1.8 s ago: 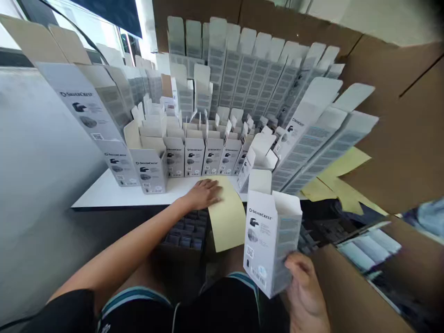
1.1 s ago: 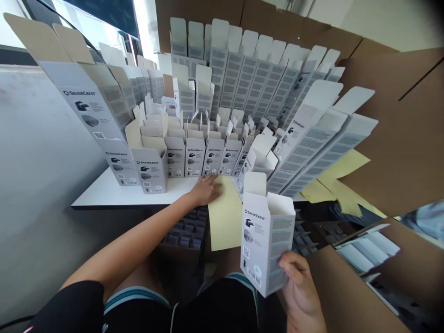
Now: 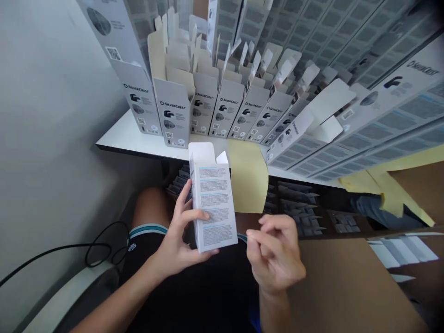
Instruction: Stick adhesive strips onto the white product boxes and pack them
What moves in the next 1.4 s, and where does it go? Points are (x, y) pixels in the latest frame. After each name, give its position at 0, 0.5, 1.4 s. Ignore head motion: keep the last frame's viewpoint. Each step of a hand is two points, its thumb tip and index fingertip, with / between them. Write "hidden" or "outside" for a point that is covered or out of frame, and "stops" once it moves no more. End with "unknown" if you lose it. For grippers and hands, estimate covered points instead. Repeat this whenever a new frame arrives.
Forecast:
right hand: (251, 234)/(245, 234) (234, 252)/(228, 254) (229, 254)/(222, 253)

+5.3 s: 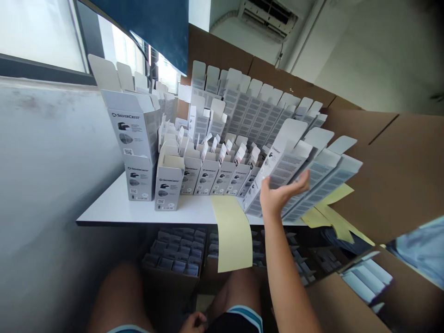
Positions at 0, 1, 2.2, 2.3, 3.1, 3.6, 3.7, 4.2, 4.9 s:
yellow adhesive backing sheet: (233, 231) (236, 243) (194, 291) (195, 287) (204, 310) outside outside (220, 323) (220, 325)
right hand: (269, 179)/(306, 169) (251, 245)/(250, 242) (215, 313)/(210, 320) (215, 301)/(209, 314) (216, 317)/outside (219, 332)/outside outside outside outside

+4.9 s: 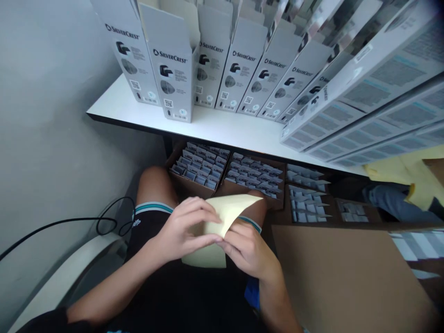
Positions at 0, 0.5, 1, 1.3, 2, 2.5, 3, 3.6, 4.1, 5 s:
yellow adhesive backing sheet: (222, 226) (211, 207) (234, 227) (234, 230) (230, 229) (230, 228) (229, 228) (237, 229) (221, 183) (223, 151)
left hand: (219, 237)/(219, 220) (199, 198)/(192, 173) (226, 214)/(235, 195) (226, 218)/(229, 219) (226, 228)/(230, 228) (225, 223)/(228, 223) (226, 225)/(229, 226) (201, 221)/(197, 226) (161, 203)/(163, 208) (194, 172)/(190, 186)
right hand: (219, 240)/(217, 247) (239, 229)/(234, 205) (245, 233)/(248, 242) (238, 231)/(234, 236) (232, 231)/(247, 251) (231, 227)/(247, 245) (230, 227)/(248, 244) (260, 228)/(250, 220) (275, 133)/(266, 132) (229, 180)/(223, 152)

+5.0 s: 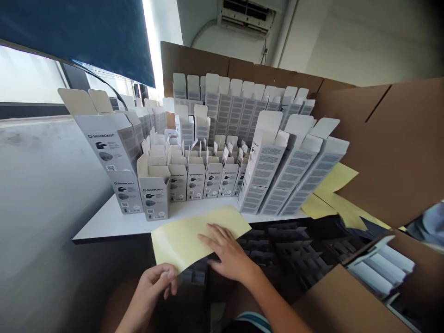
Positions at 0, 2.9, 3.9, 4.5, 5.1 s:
yellow adhesive backing sheet: (198, 237) (211, 240) (204, 229) (208, 221) (208, 221)
right hand: (210, 264)/(198, 238) (239, 238)/(226, 215) (206, 244)/(200, 225) (200, 256)/(195, 240) (209, 285)/(205, 278)

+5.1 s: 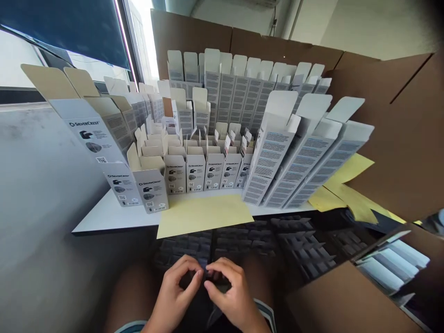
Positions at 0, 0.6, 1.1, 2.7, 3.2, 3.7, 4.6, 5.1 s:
white SilverCrest product box: (151, 188) (151, 188) (151, 188) (151, 188) (150, 185) (147, 218) (184, 269) (178, 269)
left hand: (203, 271)/(202, 282) (203, 278)/(203, 287) (203, 281)/(202, 290) (175, 263)/(178, 253) (166, 198)/(134, 186) (154, 229)/(110, 211) (195, 327)/(182, 285) (192, 329)/(177, 282)
right hand: (208, 281)/(204, 275) (210, 285)/(204, 279) (207, 290)/(204, 284) (213, 284)/(215, 301) unknown

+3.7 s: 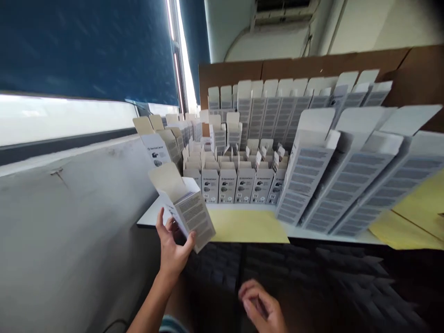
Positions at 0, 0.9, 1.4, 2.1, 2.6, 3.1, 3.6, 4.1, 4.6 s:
white SilverCrest product box: (190, 217) (216, 268) (212, 265) (211, 266) (214, 273) (220, 272) (238, 240) (265, 196) (269, 193)
left hand: (194, 228)/(166, 208) (225, 328)/(216, 281) (223, 326)/(212, 276) (220, 324)/(209, 276) outside/(207, 284) (217, 301)/(211, 264) (230, 239)/(216, 213) (261, 205)/(256, 184) (260, 214)/(257, 191)

